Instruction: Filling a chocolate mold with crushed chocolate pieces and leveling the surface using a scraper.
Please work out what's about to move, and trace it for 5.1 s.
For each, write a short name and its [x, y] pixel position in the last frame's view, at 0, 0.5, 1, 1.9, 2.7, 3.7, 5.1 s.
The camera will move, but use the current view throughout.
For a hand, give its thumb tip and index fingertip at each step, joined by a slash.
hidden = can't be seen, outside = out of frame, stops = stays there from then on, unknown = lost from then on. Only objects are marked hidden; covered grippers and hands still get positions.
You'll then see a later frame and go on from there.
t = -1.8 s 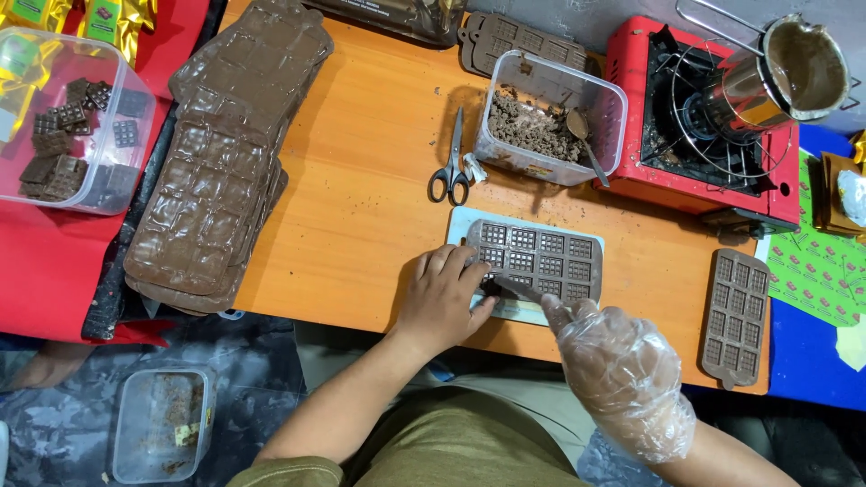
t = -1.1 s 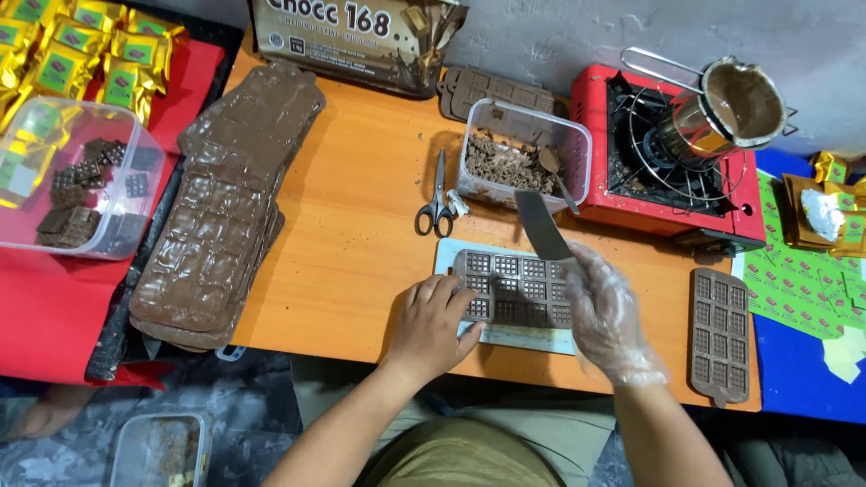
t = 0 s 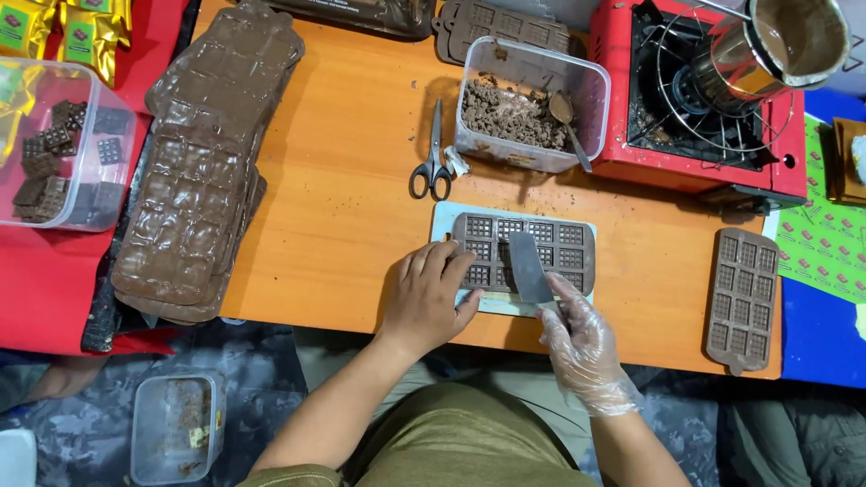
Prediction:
white-handled kitchen knife: [539, 295] [536, 291] [516, 290] [515, 282] [519, 283] [517, 287] [581, 272]
right hand: [543, 312]/[549, 276] [547, 308]/[546, 268] [526, 306]/[521, 267] [525, 299]/[521, 259] [528, 302]/[524, 266] [532, 308]/[523, 272] [590, 288]/[601, 249]

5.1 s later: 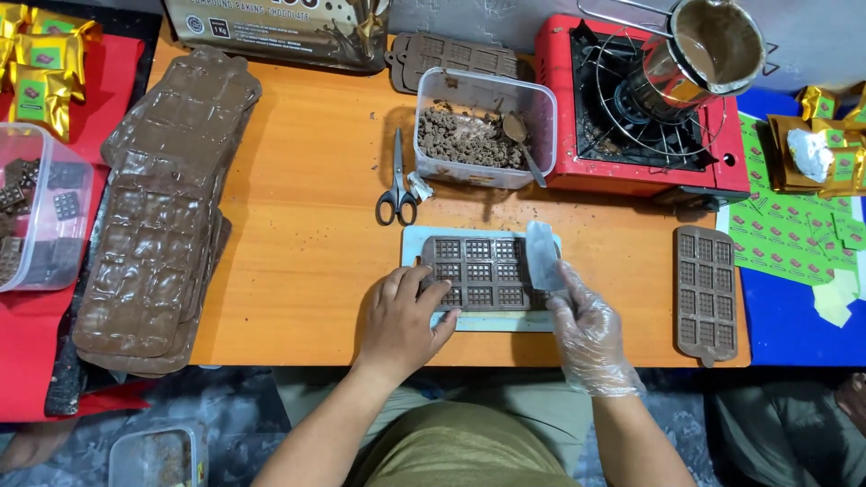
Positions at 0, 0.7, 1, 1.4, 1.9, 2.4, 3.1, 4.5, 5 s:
white-handled kitchen knife: [549, 283] [539, 284] [531, 282] [502, 287] [486, 287] [476, 281] [461, 283] [482, 277] [507, 159]
left hand: [453, 311]/[446, 287] [450, 311]/[445, 287] [451, 311]/[444, 286] [453, 310]/[444, 288] [454, 313]/[444, 286] [451, 311]/[442, 288] [441, 313]/[432, 276] [439, 312]/[424, 288] [441, 317]/[422, 309]
right hand: [559, 298]/[565, 259] [547, 303]/[548, 267] [539, 304]/[538, 266] [512, 308]/[506, 270] [498, 304]/[492, 267] [490, 297]/[483, 258] [471, 299]/[463, 259] [485, 271]/[487, 268] [516, 204]/[509, 161]

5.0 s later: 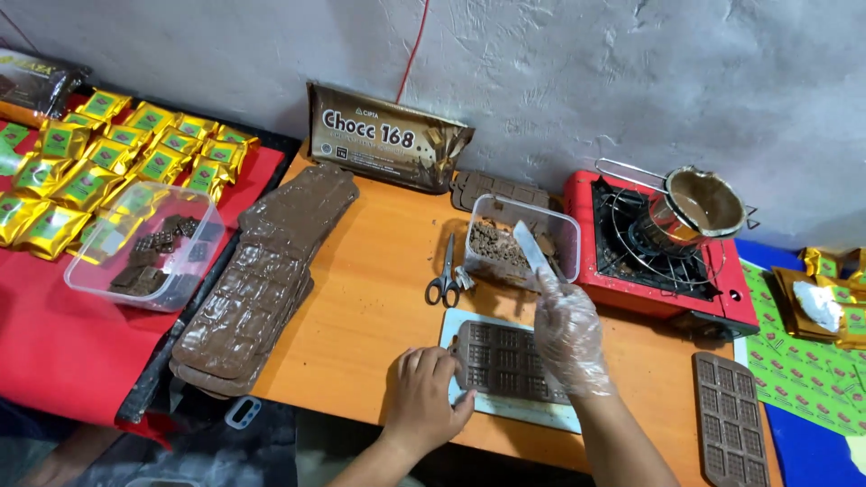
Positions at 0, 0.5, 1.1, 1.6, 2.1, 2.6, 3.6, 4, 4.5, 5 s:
white-handled kitchen knife: [540, 265] [534, 328] [540, 333] [597, 404] [591, 409] [588, 384] [535, 271] [554, 273] [589, 275] [539, 377]
left hand: [472, 392]/[457, 381] [470, 397]/[455, 383] [468, 396]/[451, 385] [478, 398]/[456, 345] [475, 398]/[462, 349] [476, 398]/[466, 349] [477, 388]/[467, 344] stops
right hand: [546, 302]/[541, 266] [537, 352]/[533, 327] [543, 341]/[544, 323] [597, 433]/[624, 393] [594, 445]/[606, 410] [601, 415]/[609, 388] [556, 274]/[547, 270] [578, 273]/[561, 266] [618, 301]/[616, 273] [557, 401]/[557, 378]

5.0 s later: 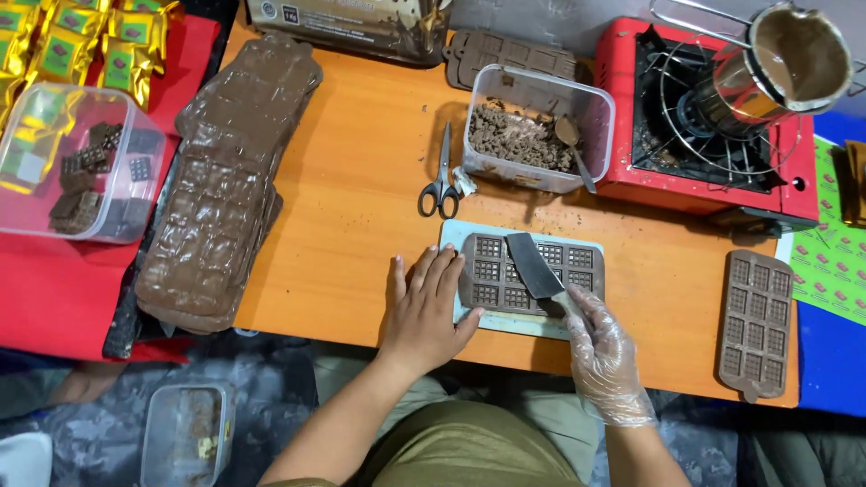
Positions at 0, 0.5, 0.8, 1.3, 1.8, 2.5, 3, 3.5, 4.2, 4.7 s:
white-handled kitchen knife: [551, 291] [521, 296] [533, 296] [536, 295] [537, 296] [553, 312] [549, 320] [551, 330] [549, 328] [554, 322]
left hand: [481, 312]/[460, 257] [483, 312]/[461, 259] [483, 312]/[461, 259] [482, 312]/[462, 258] [482, 313]/[460, 259] [483, 313]/[461, 259] [483, 314]/[461, 259] [480, 317]/[477, 295] [481, 317]/[477, 303] [480, 317]/[475, 302]
right hand: [570, 317]/[571, 290] [548, 319]/[538, 291] [567, 316]/[554, 288] [577, 309]/[551, 289] [578, 311]/[550, 289] [586, 331]/[573, 306] [581, 337]/[568, 314] [587, 351]/[559, 343] [585, 347]/[551, 338] [595, 338]/[566, 324]

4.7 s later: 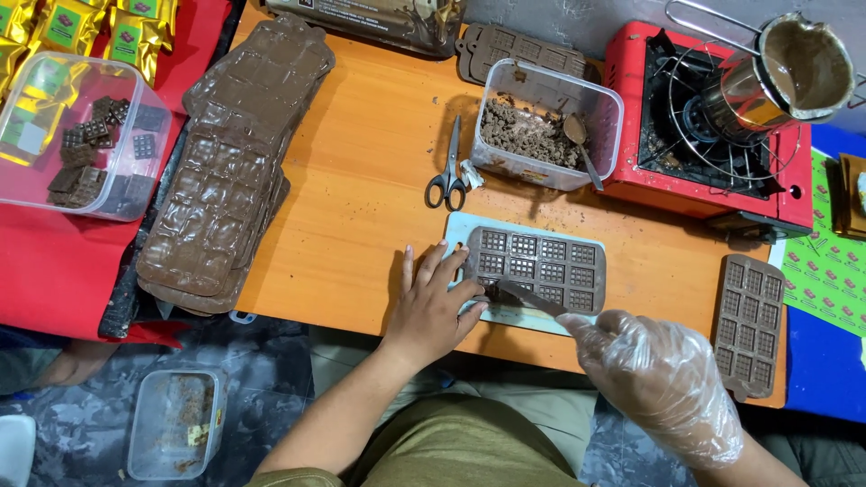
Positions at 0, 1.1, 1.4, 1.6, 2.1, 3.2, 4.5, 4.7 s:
white-handled kitchen knife: [558, 313] [569, 280] [582, 272] [595, 270] [586, 275] [580, 306] [539, 278] [589, 229]
left hand: [482, 307]/[477, 293] [481, 302]/[478, 294] [479, 300]/[477, 293] [479, 300]/[477, 292] [474, 300]/[478, 294] [474, 303]/[497, 280] [475, 307]/[497, 294] [477, 305]/[495, 294]
right hand: [597, 330]/[570, 314] [605, 292]/[597, 281] [620, 284]/[628, 274] [625, 278]/[624, 273] [624, 286]/[616, 276] [599, 339]/[605, 314] [562, 303]/[560, 280] [611, 265]/[620, 239]

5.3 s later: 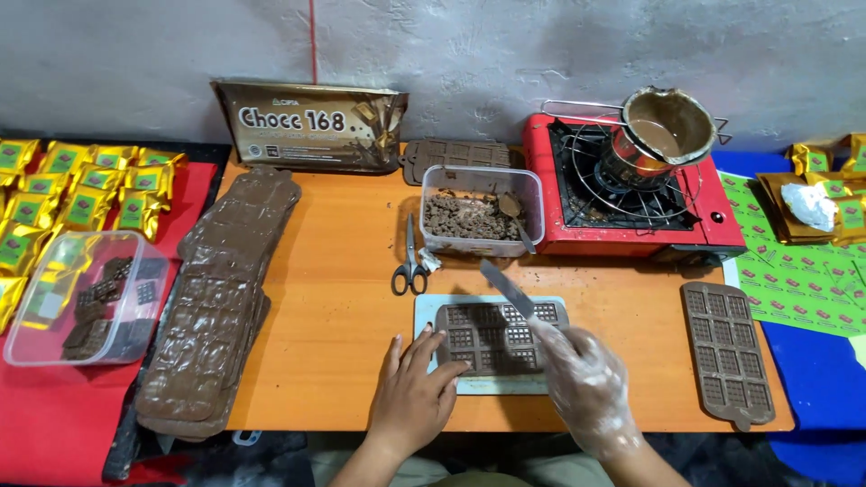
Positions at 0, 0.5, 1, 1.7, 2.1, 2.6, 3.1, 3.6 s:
white-handled kitchen knife: [528, 310] [601, 333] [595, 327] [601, 339] stops
brown silicone chocolate mold: [502, 337] [507, 338] [503, 338] [509, 342] [524, 330] [522, 337] [503, 209] [509, 250]
left hand: [453, 383]/[466, 370] [465, 389]/[461, 354] [458, 366]/[431, 331] [441, 339]/[428, 311] [471, 353]/[441, 332] [473, 363]/[455, 352] [425, 228]/[424, 201] [430, 252]/[430, 245]
right hand: [546, 338]/[534, 319] [621, 354]/[626, 340] [578, 335]/[588, 324] [571, 326]/[570, 296] [575, 310]/[596, 332] [579, 328]/[591, 340] [592, 224]/[587, 211] [604, 257]/[605, 255]

